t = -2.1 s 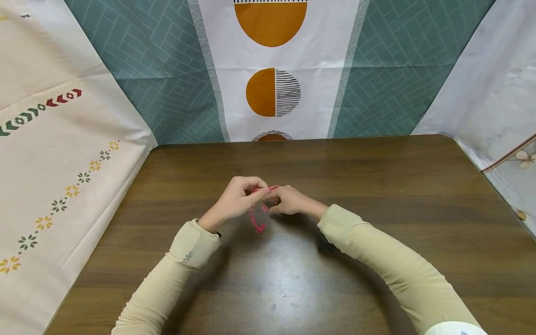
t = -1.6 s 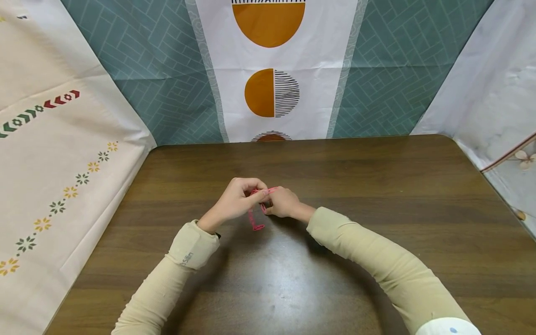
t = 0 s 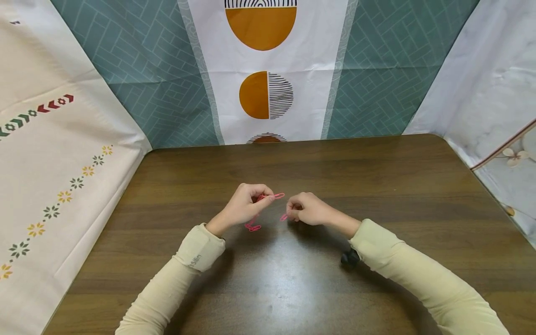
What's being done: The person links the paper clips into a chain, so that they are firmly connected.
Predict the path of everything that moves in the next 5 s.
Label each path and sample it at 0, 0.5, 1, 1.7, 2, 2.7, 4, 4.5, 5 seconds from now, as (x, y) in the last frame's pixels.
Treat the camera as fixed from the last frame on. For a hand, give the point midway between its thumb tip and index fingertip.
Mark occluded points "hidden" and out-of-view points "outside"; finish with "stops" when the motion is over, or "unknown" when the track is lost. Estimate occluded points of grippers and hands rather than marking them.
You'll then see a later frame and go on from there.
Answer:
pink paper clip chain: (252, 223) (255, 225) (255, 226) (256, 227) (282, 201) (269, 218) (253, 218) stops
pink paper clip: (285, 217) (290, 207) (291, 206) (293, 203) (295, 197) (288, 198) (269, 190) (267, 191) (272, 193)
left hand: (271, 202) (275, 200) (280, 203) (279, 204) (278, 206) (278, 204) (262, 195) (262, 195) (266, 197)
right hand: (288, 215) (292, 208) (292, 206) (295, 203) (297, 198) (292, 198) (264, 193) (267, 202) (274, 209)

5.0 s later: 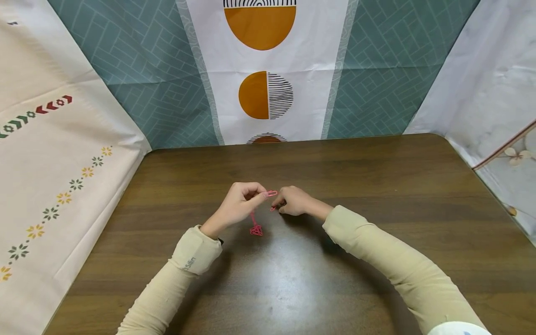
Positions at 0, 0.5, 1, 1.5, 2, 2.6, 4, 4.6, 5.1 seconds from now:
pink paper clip: (271, 194) (274, 195) (274, 196) (277, 197) (281, 198) (282, 198) hidden hidden hidden
pink paper clip: (274, 209) (279, 210) (280, 213) (287, 213) (296, 205) (291, 197) stops
left hand: (265, 198) (268, 199) (268, 201) (270, 202) (274, 202) stops
right hand: (274, 209) (279, 213) (282, 215) (288, 215) (299, 208) (293, 199) (287, 199) (291, 202) (292, 196)

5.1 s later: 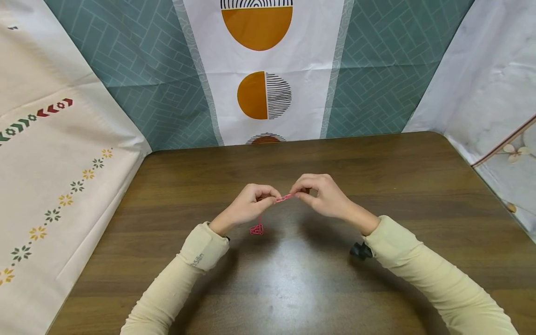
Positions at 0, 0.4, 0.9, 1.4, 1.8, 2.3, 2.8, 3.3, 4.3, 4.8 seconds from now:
pink paper clip chain: (260, 222) (263, 220) (259, 216) (259, 211) (264, 212) (270, 209) (275, 208) (230, 218) (264, 212) (275, 210)
pink paper clip: (288, 195) (283, 193) (275, 184) (275, 173) (258, 168) (250, 170) (250, 171) (252, 173) (253, 168) (249, 168)
left hand: (276, 201) (280, 202) (268, 193) (267, 184) (254, 178) (245, 180) (247, 180) (248, 182) (251, 176) (247, 177)
right hand: (290, 195) (283, 192) (272, 207) (259, 234) (274, 234) (295, 226) (312, 219) (310, 216) (278, 233) (301, 226)

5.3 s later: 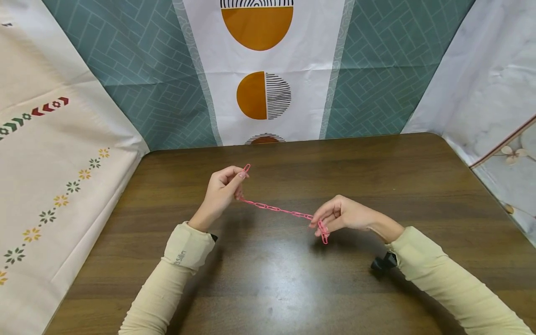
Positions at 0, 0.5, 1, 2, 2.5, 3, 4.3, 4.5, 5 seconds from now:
pink paper clip chain: (279, 209) (281, 208) (279, 224) (284, 217) (286, 215) (287, 218) (283, 220) stops
pink paper clip: (246, 168) (252, 173) (266, 186) (287, 198) hidden hidden hidden hidden hidden
left hand: (244, 177) (249, 182) (261, 195) (280, 206) (281, 204) (284, 204) (284, 205) stops
right hand: (315, 229) (320, 221) (312, 209) (297, 198) (296, 197) (295, 197) (290, 203) (293, 202) (295, 200)

